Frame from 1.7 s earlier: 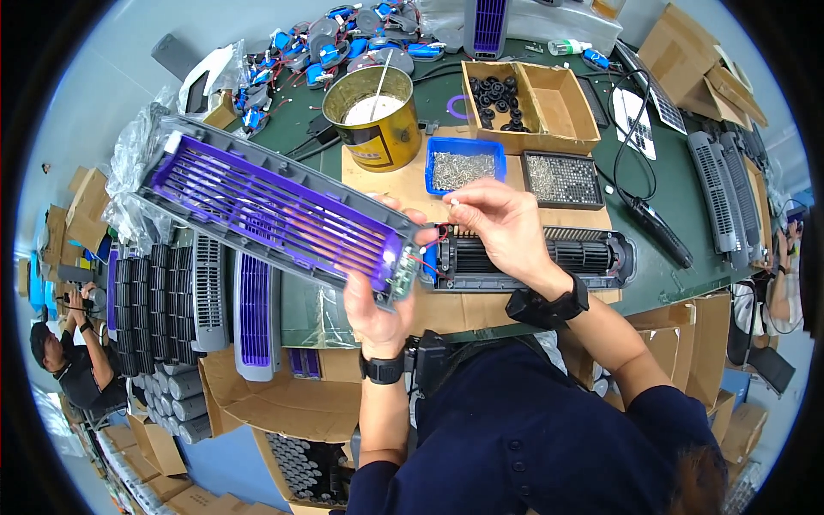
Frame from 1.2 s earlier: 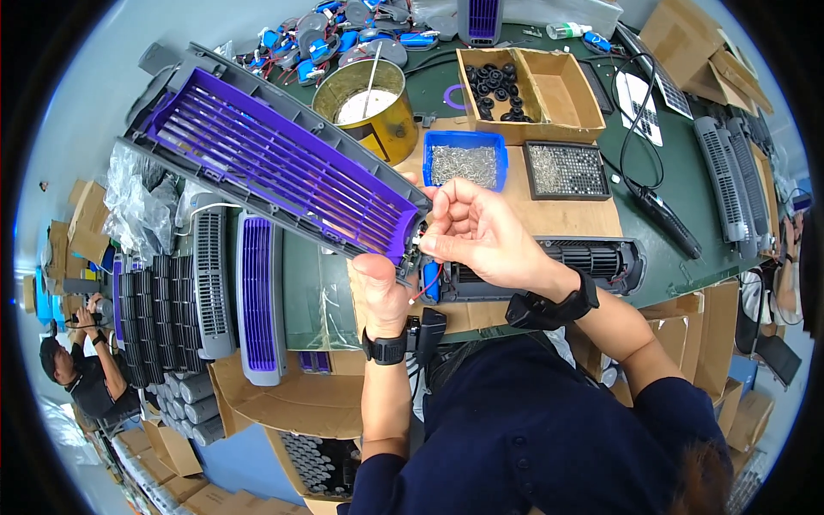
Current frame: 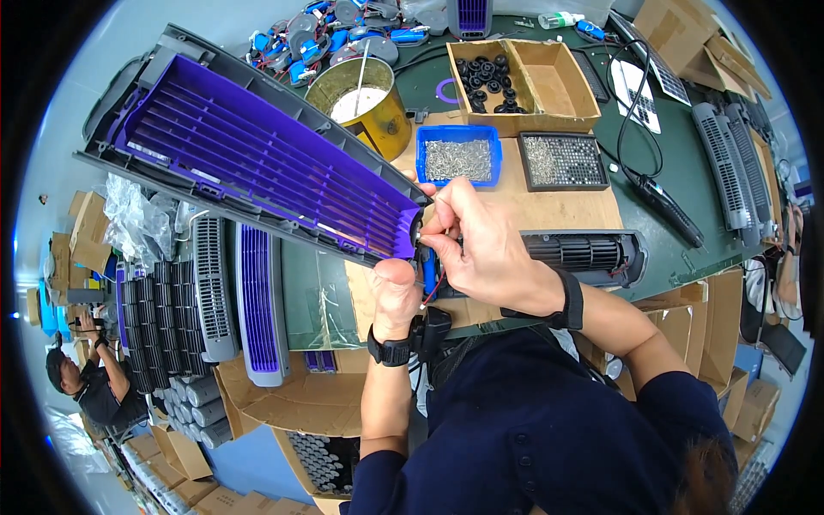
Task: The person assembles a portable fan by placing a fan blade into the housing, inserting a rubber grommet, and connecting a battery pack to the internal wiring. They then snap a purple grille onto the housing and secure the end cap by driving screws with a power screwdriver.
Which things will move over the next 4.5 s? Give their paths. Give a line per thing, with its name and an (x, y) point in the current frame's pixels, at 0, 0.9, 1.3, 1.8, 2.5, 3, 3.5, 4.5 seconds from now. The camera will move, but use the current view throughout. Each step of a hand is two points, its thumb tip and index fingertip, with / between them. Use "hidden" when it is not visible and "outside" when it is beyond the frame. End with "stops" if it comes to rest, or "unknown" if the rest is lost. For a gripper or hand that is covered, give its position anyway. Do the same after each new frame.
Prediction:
gray fan front cover with purple grille: (264, 154) (288, 167) (282, 162) (279, 162) (297, 127) (628, 33) hidden hidden
gray vented fan housing with blade: (538, 261) (538, 261) (538, 261) (538, 261) (538, 261) (582, 262) (674, 343) (643, 296)
left hand: (385, 283)/(400, 173) (326, 252)/(358, 165) (329, 253)/(365, 167) (346, 261)/(385, 171) (372, 257)/(375, 158) (479, 300)/(475, 183) (601, 459)/(702, 404) (428, 331)/(395, 277)
right hand: (432, 237)/(438, 213) (440, 262)/(428, 256) (432, 256)/(430, 244) (429, 259)/(435, 242) (413, 251)/(404, 126) (541, 255)/(467, 107) unknown

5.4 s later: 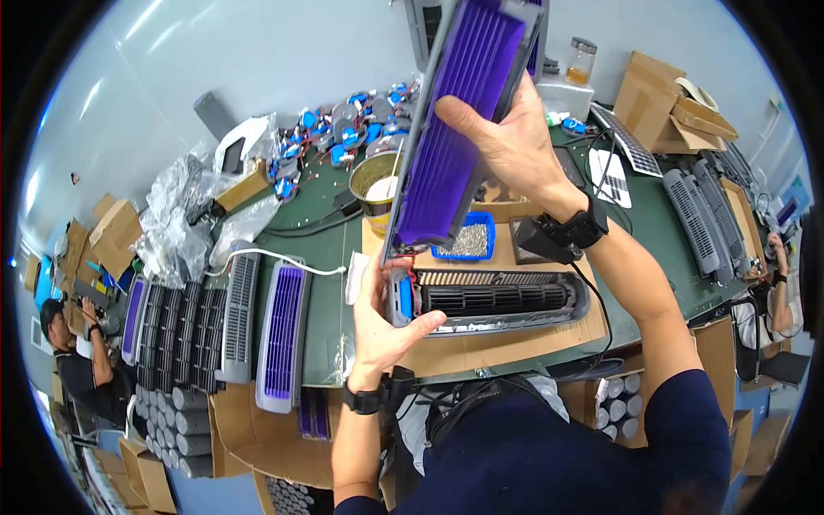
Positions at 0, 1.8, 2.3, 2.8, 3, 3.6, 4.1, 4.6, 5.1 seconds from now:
gray fan front cover with purple grille: (461, 122) (502, 261) (495, 268) (480, 315) (464, 342) (242, 389) (259, 357) (261, 361) (258, 352)
gray vented fan housing with blade: (489, 300) (502, 303) (493, 290) (469, 283) (450, 305) (226, 359) (248, 334) (248, 337) (244, 327)
white charging cable: (278, 256) (278, 256) (278, 256) (278, 256) (278, 256) (262, 253) (267, 255) (263, 257) (259, 253)
left hand: (446, 318)/(393, 243) (471, 329)/(441, 260) (474, 318)/(437, 246) (423, 321)/(406, 284) (402, 362)/(378, 326) (242, 389)/(197, 362) (254, 356)/(242, 340) (262, 354)/(235, 340) (272, 346)/(242, 339)
right hand: (443, 112)/(468, 69) (524, 295)/(469, 246) (511, 315)/(470, 239) (544, 346)/(500, 255) (537, 350)/(500, 290) (320, 311)/(306, 291) (323, 280)/(316, 278) (326, 283)/(330, 280) (328, 282)/(325, 264)

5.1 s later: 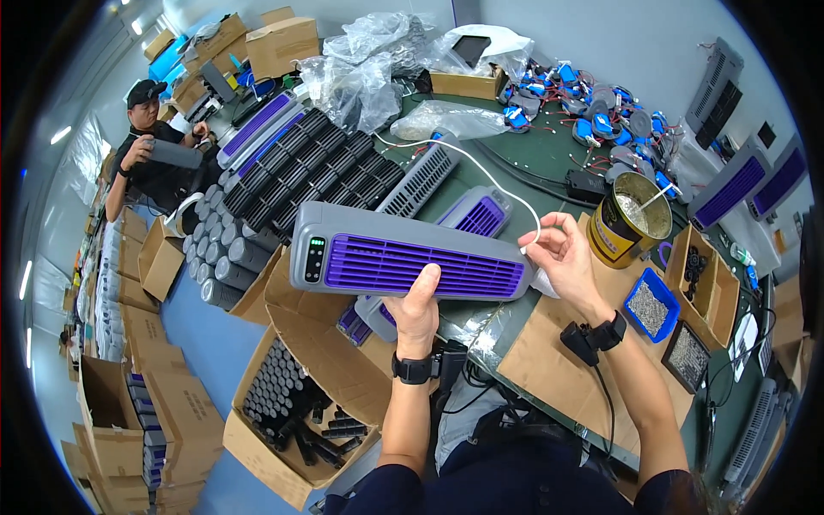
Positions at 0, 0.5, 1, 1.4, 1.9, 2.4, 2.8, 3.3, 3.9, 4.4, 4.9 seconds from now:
gray fan front cover with purple grille: (412, 264) (414, 261) (415, 260) (415, 260) (414, 270) (502, 319) (607, 358) (617, 362) (602, 355) (603, 354) (618, 355)
gray vented fan housing with blade: (417, 228) (417, 223) (418, 222) (419, 222) (420, 235) (523, 282) (633, 328) (640, 338) (625, 328) (625, 326) (641, 328)
white charging cable: (474, 162) (472, 155) (474, 155) (474, 155) (481, 154) (487, 173) stops
left hand: (435, 270)/(401, 236) (433, 267)/(400, 234) (436, 267)/(401, 235) (437, 266)/(400, 235) (431, 272)/(397, 239) (537, 337)/(500, 250) (612, 344)/(567, 257) (631, 352)/(590, 269) unknown
right hand: (528, 247)/(538, 230) (529, 241)/(528, 232) (529, 240)/(527, 233) (528, 241)/(526, 233) (545, 216)/(540, 213) (613, 326)/(597, 309) (671, 388)/(662, 375) (675, 395)/(664, 384) (676, 394)/(666, 384) (677, 395)/(666, 383) (671, 394)/(659, 379)

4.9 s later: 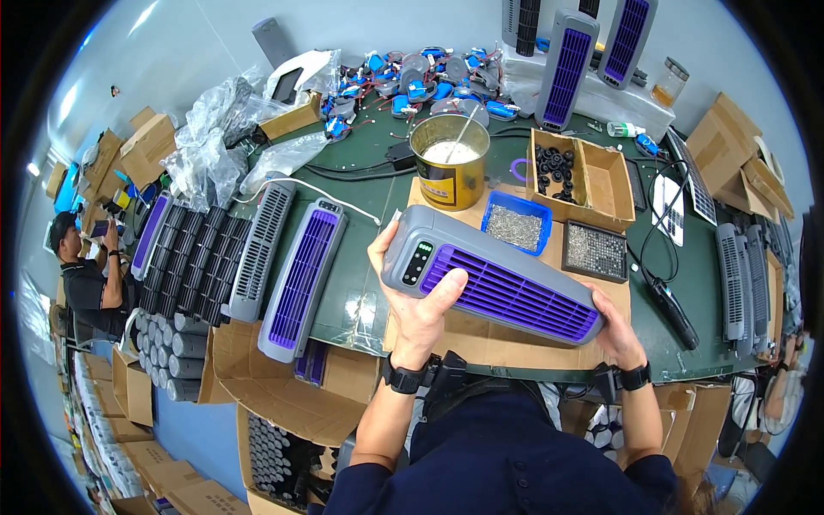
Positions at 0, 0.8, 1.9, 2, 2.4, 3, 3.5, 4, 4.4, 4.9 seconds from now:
gray fan front cover with purple grille: (500, 287) (515, 314) (537, 291) stops
gray vented fan housing with blade: (505, 251) (519, 292) (534, 311) stops
left hand: (463, 274)/(395, 222) (469, 320)/(459, 257) (485, 216)/(486, 215) (479, 211)/(485, 206) (434, 314)/(434, 301) (457, 323)/(454, 318) (452, 313)/(441, 313) (442, 214)/(433, 210) (498, 229)/(498, 220) (489, 221)/(493, 223)
right hand: (591, 296)/(575, 287) (574, 334)/(576, 268) (507, 215)/(508, 218) (508, 218)/(505, 217) (476, 256)/(463, 256) (472, 258)/(461, 241) (471, 259)/(461, 245) (471, 261)/(458, 247) (516, 234)/(523, 231) (526, 231)/(521, 228)

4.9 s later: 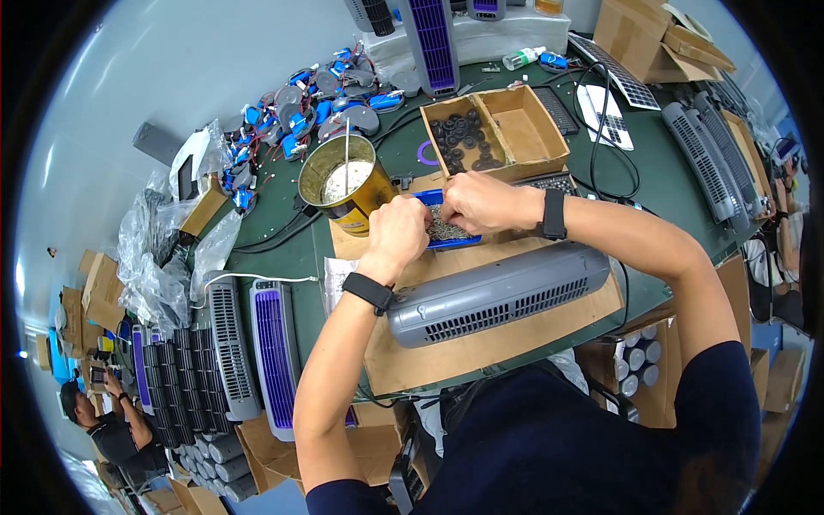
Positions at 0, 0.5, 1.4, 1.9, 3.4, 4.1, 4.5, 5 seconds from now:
left hand: (418, 224)/(423, 223) (440, 283)/(448, 273) (495, 326)/(504, 319) (492, 336)/(496, 328) (497, 313)/(492, 297) (428, 230)/(416, 218) (424, 223)/(421, 221) (469, 197)/(468, 190)
right hand: (458, 218)/(452, 217) (502, 254)/(493, 254) (495, 256)/(478, 244) (544, 313)/(493, 263) (544, 301)/(492, 257) (442, 221)/(449, 219) (443, 213)/(447, 213) (515, 193)/(506, 188)

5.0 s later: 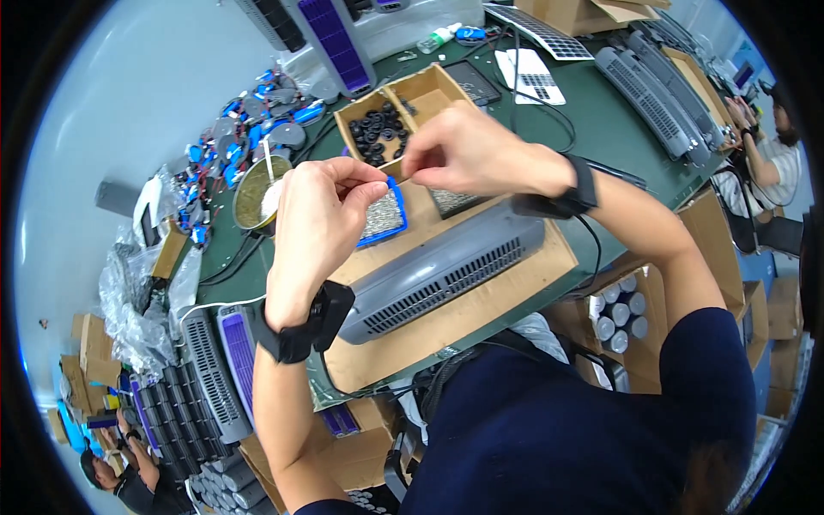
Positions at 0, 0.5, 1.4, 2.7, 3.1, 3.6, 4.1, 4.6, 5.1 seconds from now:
black power screwdriver: hidden (597, 171) (597, 171) (576, 195) (570, 226) (557, 251) (435, 284) (423, 291) (358, 339)
left hand: (374, 189)/(374, 183) (480, 200)/(485, 190) (488, 204)/(496, 194) (492, 246)/(501, 202) (496, 250)/(504, 209) (403, 320)/(402, 249) (406, 323)/(403, 254) (391, 325)/(383, 264) (405, 337)/(377, 283)
right hand: (423, 175)/(413, 171) (532, 255)/(536, 245) (526, 259)/(540, 245) (655, 207)/(544, 175) (594, 235)/(547, 214) (681, 256)/(536, 198) (474, 303)/(432, 257) (451, 304)/(430, 262) (423, 355)/(363, 292)

